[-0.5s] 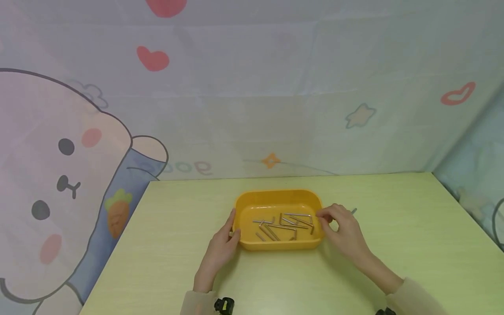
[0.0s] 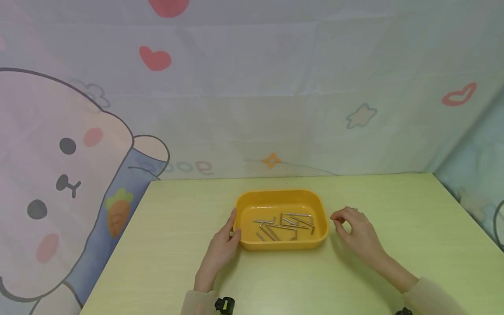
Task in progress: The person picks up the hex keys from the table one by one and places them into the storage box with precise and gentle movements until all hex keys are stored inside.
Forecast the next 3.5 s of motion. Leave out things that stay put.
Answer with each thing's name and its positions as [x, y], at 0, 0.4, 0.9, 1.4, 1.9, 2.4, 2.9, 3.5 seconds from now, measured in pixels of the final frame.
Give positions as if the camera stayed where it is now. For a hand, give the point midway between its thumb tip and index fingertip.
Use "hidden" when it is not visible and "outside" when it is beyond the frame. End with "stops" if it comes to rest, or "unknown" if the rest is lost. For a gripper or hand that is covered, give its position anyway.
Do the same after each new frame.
silver L-shaped hex key: [350, 217] [350, 217] [350, 217] [349, 219] [348, 218] [347, 217] [343, 212] [330, 207]
right hand: [328, 217] [336, 218] [348, 212] [341, 212] [340, 210] [344, 212] [340, 207] [328, 203]

